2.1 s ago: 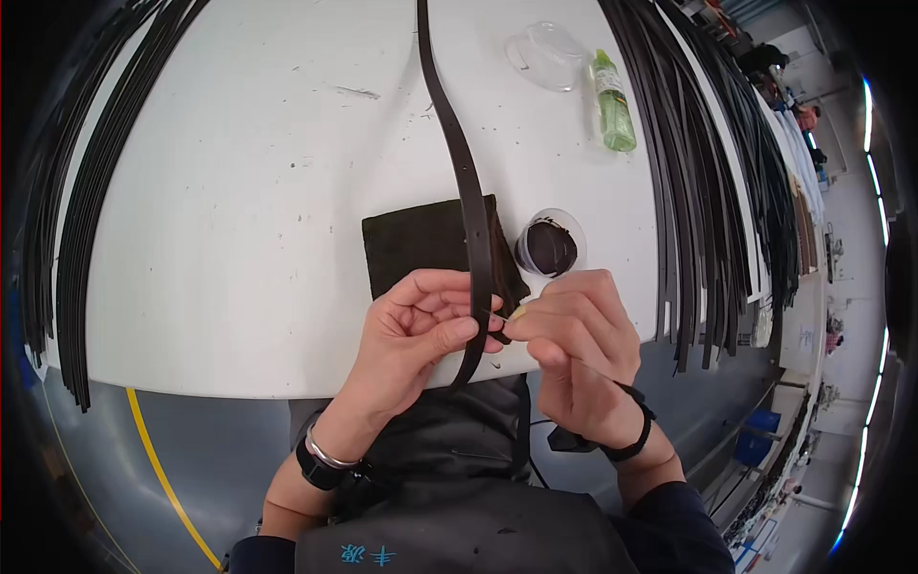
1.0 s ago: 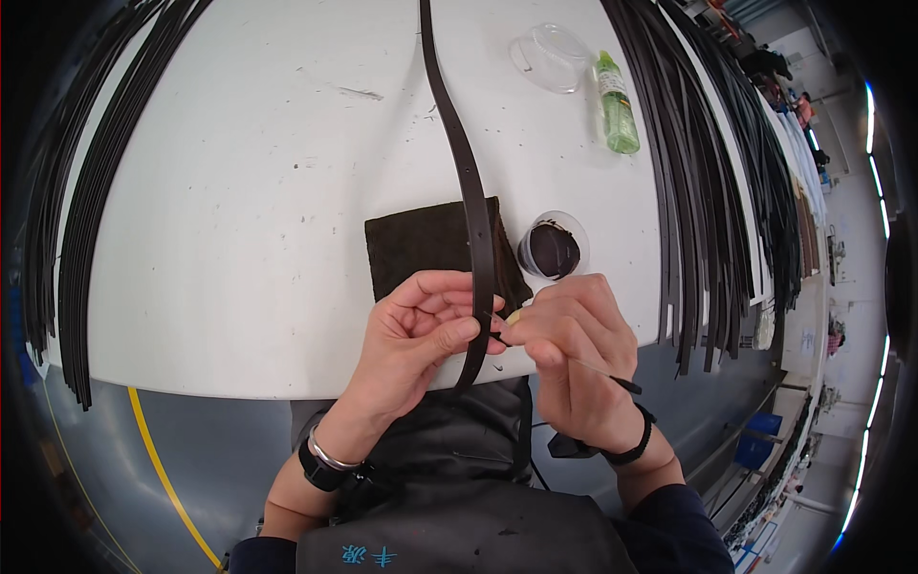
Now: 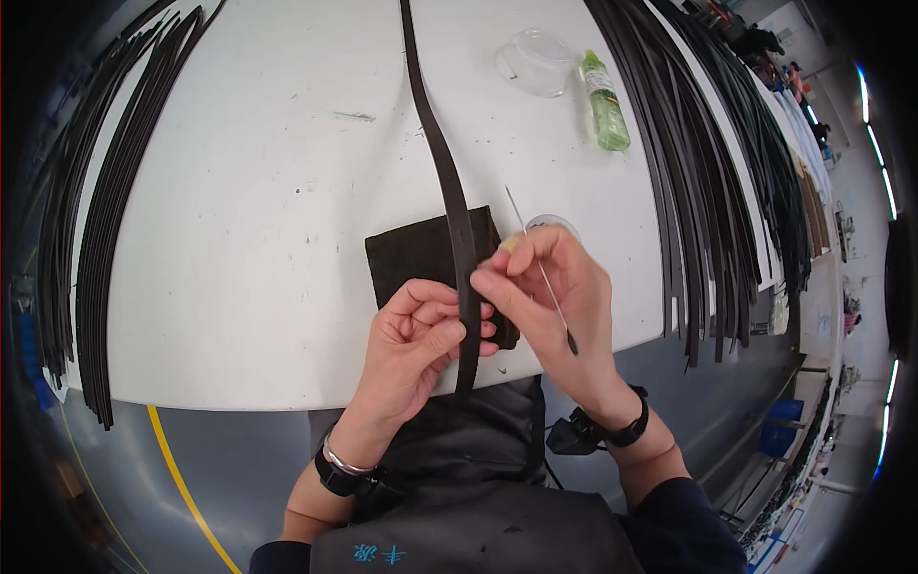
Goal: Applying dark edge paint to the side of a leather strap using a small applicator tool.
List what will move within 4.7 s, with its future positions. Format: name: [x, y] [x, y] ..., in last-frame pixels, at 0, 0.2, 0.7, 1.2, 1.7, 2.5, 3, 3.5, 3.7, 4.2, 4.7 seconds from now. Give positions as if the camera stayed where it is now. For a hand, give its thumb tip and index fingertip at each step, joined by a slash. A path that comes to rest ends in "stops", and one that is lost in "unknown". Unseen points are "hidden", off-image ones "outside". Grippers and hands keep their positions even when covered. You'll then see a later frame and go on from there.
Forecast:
dark leather strap with holes: [452, 189] [474, 186] [452, 184] [453, 184] [457, 187] [467, 201] stops
thin metal paint applicator: [542, 270] [551, 203] [599, 247] [589, 246] [594, 281] [571, 346] [565, 353] stops
left hand: [457, 326]/[457, 296] [462, 328]/[466, 299] [455, 332]/[458, 294] [457, 333]/[459, 295] [466, 334]/[470, 296] stops
right hand: [493, 274]/[517, 262] [510, 205]/[520, 193] [574, 237]/[578, 262] [564, 239]/[569, 257] [648, 248]/[591, 282] [510, 341]/[522, 332] stops

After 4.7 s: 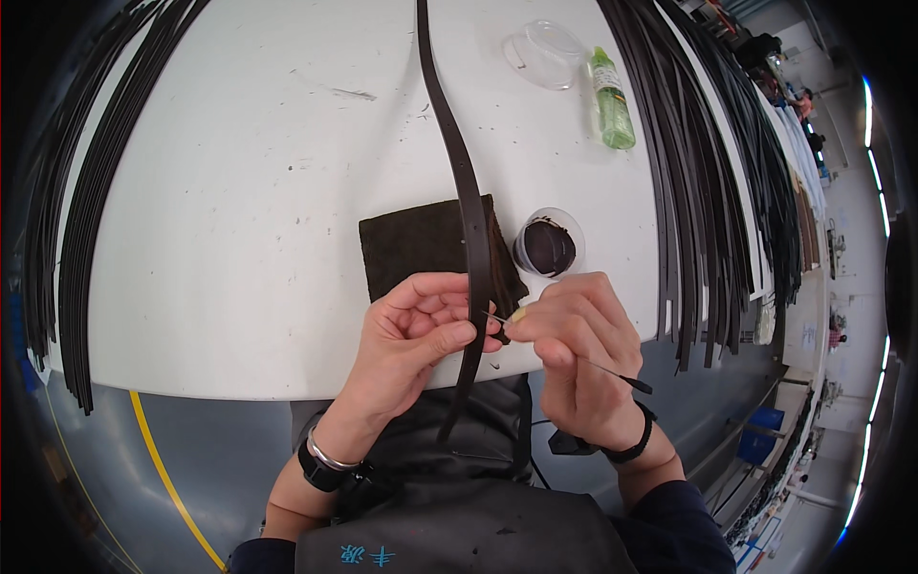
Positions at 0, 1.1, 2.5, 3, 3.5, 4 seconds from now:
dark leather strap with holes: [468, 187] [467, 177] [465, 167] [472, 179] stops
thin metal paint applicator: [568, 352] [602, 207] [635, 268] [594, 336] [583, 337] [577, 346]
right hand: [508, 340]/[522, 327] [586, 197]/[568, 157] [652, 243]/[596, 272] [548, 319]/[543, 319] [524, 324]/[533, 321] [513, 333]/[529, 320]

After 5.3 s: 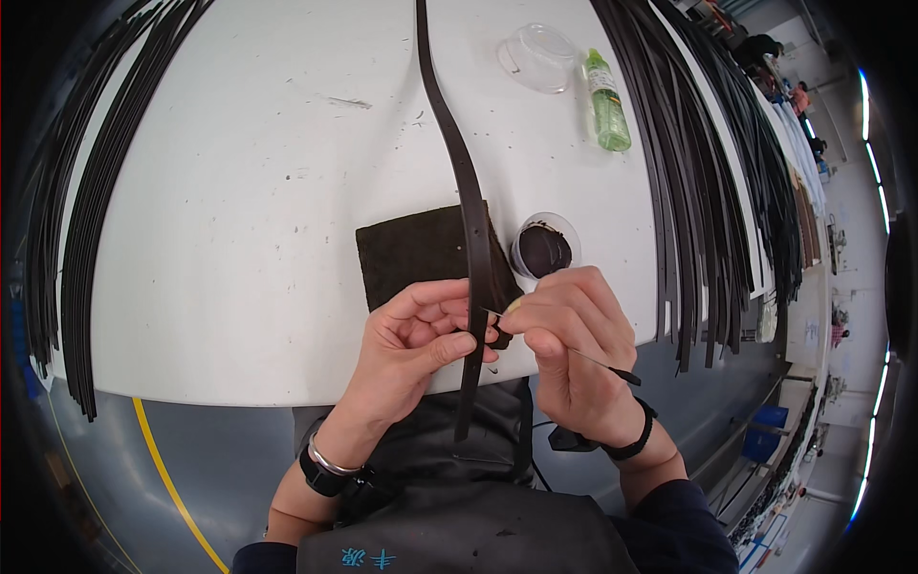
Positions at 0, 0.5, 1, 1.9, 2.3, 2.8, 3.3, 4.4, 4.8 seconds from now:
dark leather strap with holes: hidden [467, 189] [459, 187] [466, 181] [456, 175] [456, 175] [457, 171] [463, 188] [464, 188]
thin metal paint applicator: [562, 346] [563, 349] [628, 348] [575, 226] [606, 251] [581, 247] [601, 266] [566, 363] [566, 367]
right hand: [506, 332]/[519, 323] [505, 335]/[519, 326] [579, 333]/[560, 326] [544, 227]/[543, 205] [580, 240]/[579, 254] [558, 236]/[559, 255] [649, 237]/[588, 268] [505, 353]/[517, 336] [524, 347]/[519, 340]

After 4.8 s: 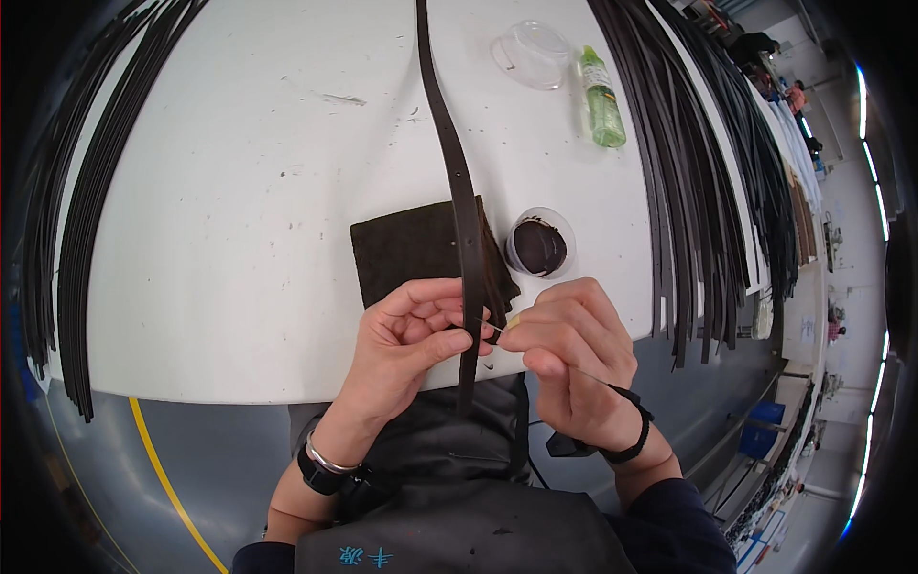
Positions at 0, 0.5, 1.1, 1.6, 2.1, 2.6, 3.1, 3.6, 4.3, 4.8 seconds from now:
dark leather strap with holes: [460, 183] [461, 184] [458, 184] [460, 183] [464, 186] [419, 173] [441, 174] [416, 186] [405, 181] [371, 154]
thin metal paint applicator: [562, 362] [558, 358] [558, 363] [558, 365] [584, 331] [490, 344] [511, 364] [543, 392] [515, 364] [489, 320]
right hand: [520, 342]/[515, 335] [497, 346]/[512, 331] [498, 346]/[511, 333] [503, 344]/[513, 335] [612, 347]/[574, 340] [449, 355]/[439, 345] [453, 373]/[462, 362] [479, 398]/[480, 376] [475, 359]/[470, 328] [450, 333]/[453, 317]

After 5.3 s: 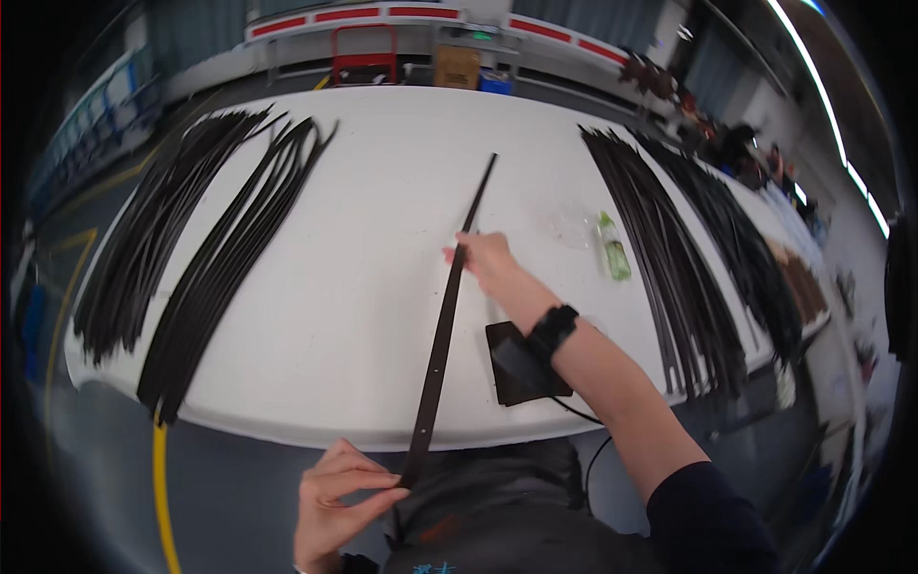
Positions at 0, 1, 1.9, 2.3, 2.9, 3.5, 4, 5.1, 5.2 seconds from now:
dark leather strap with holes: [455, 280] [272, 268] [254, 283] [254, 283] [266, 273] hidden hidden hidden hidden
dark leather strap with holes: hidden hidden hidden hidden hidden hidden [658, 265] [637, 307] [644, 319]
thin metal paint applicator: [480, 247] [361, 155] hidden hidden hidden hidden [675, 359] [650, 425] [674, 397]
left hand: [407, 492]/[399, 473] [233, 362]/[228, 348] [401, 367]/[390, 342] [325, 366]/[324, 356] [195, 387]/[191, 384] [211, 386]/[203, 367] [538, 422]/[546, 385] [633, 388]/[637, 371] [632, 394]/[636, 375]
right hand: [460, 231]/[463, 239] [348, 167]/[353, 171] [387, 122]/[389, 125] [670, 327]/[646, 295] [605, 381]/[578, 357] [602, 397]/[578, 379] [667, 350]/[675, 345] [639, 399]/[646, 388] [656, 376]/[654, 367]

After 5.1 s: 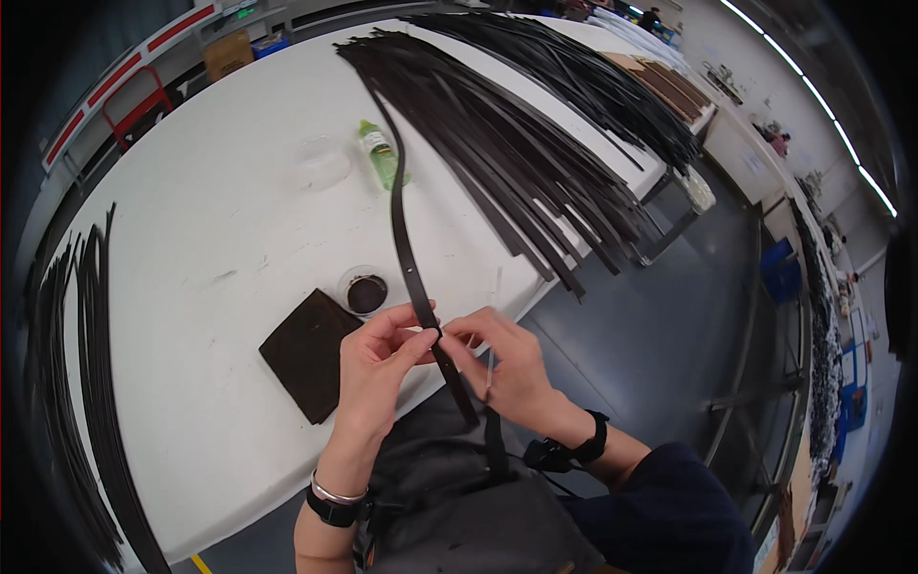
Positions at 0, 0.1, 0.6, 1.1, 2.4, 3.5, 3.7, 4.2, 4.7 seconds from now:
dark leather strap with holes: [399, 222] [415, 231] [317, 213] [257, 303] [249, 307] [265, 331] [275, 288] [279, 282] [278, 297]
thin metal paint applicator: [491, 366] [509, 312] hidden hidden [402, 335] [318, 359] [335, 345] [354, 349] [356, 366]
dark folded cloth: [313, 352] [313, 352] [313, 352] [313, 352] [307, 349] [285, 376] stops
left hand: [435, 335]/[433, 306] [434, 346]/[432, 315] [354, 425]/[349, 399] [314, 431]/[299, 405] [356, 383]/[349, 357] [339, 472]/[335, 460] [370, 468]/[363, 462] [377, 467]/[373, 463] [291, 365]/[281, 336]
right hand: [457, 339]/[458, 323] [464, 299]/[457, 287] [296, 27]/[297, 26] [358, 113]/[314, 151] [396, 319]/[381, 355] [288, 368]/[283, 358] [285, 344]/[275, 335] [320, 366]/[304, 351] [331, 386]/[318, 377]

